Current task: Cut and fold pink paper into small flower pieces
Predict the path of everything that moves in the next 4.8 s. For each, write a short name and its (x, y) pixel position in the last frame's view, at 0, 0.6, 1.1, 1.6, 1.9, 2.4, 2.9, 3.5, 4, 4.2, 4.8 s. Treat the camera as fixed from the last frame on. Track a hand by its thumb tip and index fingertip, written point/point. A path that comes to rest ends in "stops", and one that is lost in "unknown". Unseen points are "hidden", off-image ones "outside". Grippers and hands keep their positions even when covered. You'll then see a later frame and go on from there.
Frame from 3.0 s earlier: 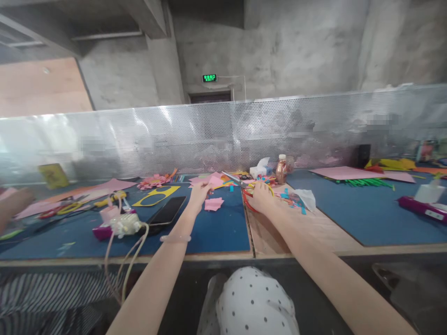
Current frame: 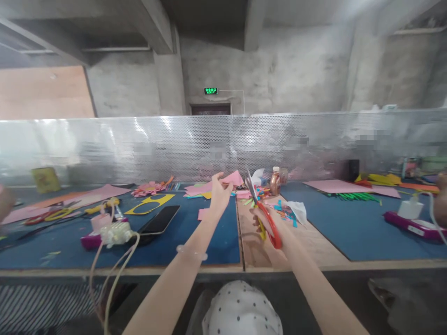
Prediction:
red and yellow scissors: (260, 207) (300, 231) (292, 230) stops
small pink paper piece: (233, 179) (274, 174) (276, 182) (274, 179) (277, 182) (275, 181) (276, 179) (281, 185) stops
left hand: (232, 183)/(224, 174) (275, 179)/(268, 165) (274, 188)/(262, 171) (278, 186)/(262, 170) (281, 189)/(264, 172) (279, 189)/(272, 186) (279, 185)/(275, 185) (283, 192)/(280, 192) (284, 198)/(281, 190) (285, 197)/(279, 190) (285, 196)/(275, 190)
right hand: (251, 209)/(254, 215) (290, 241)/(286, 235) (282, 236)/(278, 231) (282, 240)/(279, 234) (284, 239)/(279, 231) (282, 241)/(277, 231) (280, 243)/(276, 231) (281, 240)/(276, 234) stops

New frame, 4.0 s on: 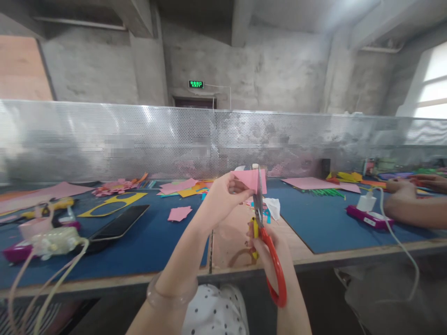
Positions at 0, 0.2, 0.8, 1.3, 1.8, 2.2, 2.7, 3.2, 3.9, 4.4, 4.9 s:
right hand: (251, 235)/(247, 227) (251, 235)/(247, 230) (251, 235)/(248, 228) (251, 237)/(247, 230) (252, 235)/(249, 234) (252, 237)/(249, 235) (252, 237)/(249, 236) (251, 236)/(247, 238) (252, 238)/(249, 239) (251, 238)/(248, 239) (249, 236)/(247, 235)

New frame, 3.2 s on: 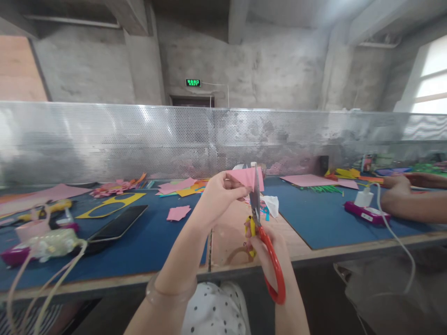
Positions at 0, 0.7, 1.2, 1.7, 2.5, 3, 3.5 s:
left hand: (251, 188)/(244, 182) (250, 188)/(243, 182) (250, 188)/(245, 181) (252, 183)/(255, 182) (249, 182)/(248, 193) stops

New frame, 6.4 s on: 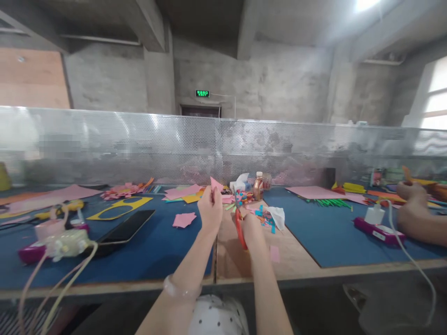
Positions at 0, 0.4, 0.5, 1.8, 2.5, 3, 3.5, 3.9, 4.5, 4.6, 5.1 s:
red and yellow scissors: (238, 217) (229, 234) (228, 234) (233, 235) stops
small pink paper piece: (216, 186) (228, 194) (225, 196) (227, 204) (232, 208) (236, 209) (233, 206) (231, 207) stops
left hand: (217, 190)/(218, 200) (228, 198)/(227, 206) (226, 199)/(226, 206) (226, 206)/(229, 207) (238, 217)/(237, 206) (238, 212)/(238, 206) (230, 206)/(236, 211) (229, 206)/(235, 209) (228, 201)/(231, 206) (228, 201)/(232, 206) (232, 205)/(233, 208)
right hand: (233, 218)/(235, 224) (230, 228)/(234, 229) (231, 227)/(233, 228) (231, 203)/(227, 206) (233, 205)/(240, 213) (238, 201)/(242, 210) (233, 207)/(239, 212) (235, 205)/(235, 206) (232, 211)/(226, 205) (231, 210)/(226, 205) (233, 205)/(230, 206)

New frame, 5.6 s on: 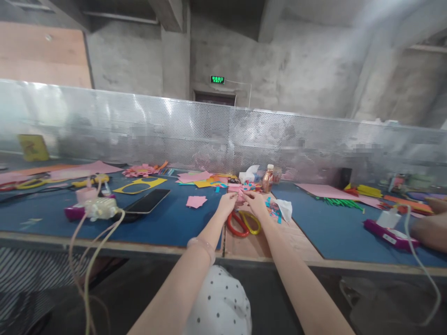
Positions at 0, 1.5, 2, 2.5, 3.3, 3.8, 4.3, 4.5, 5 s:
right hand: (243, 195)/(240, 193) (243, 194)/(241, 193) (243, 194)/(240, 193) (243, 194)/(241, 194) (242, 195)/(240, 194) (241, 195)/(240, 194) (241, 200)/(241, 202) (240, 202)/(240, 205) (241, 202)/(243, 207)

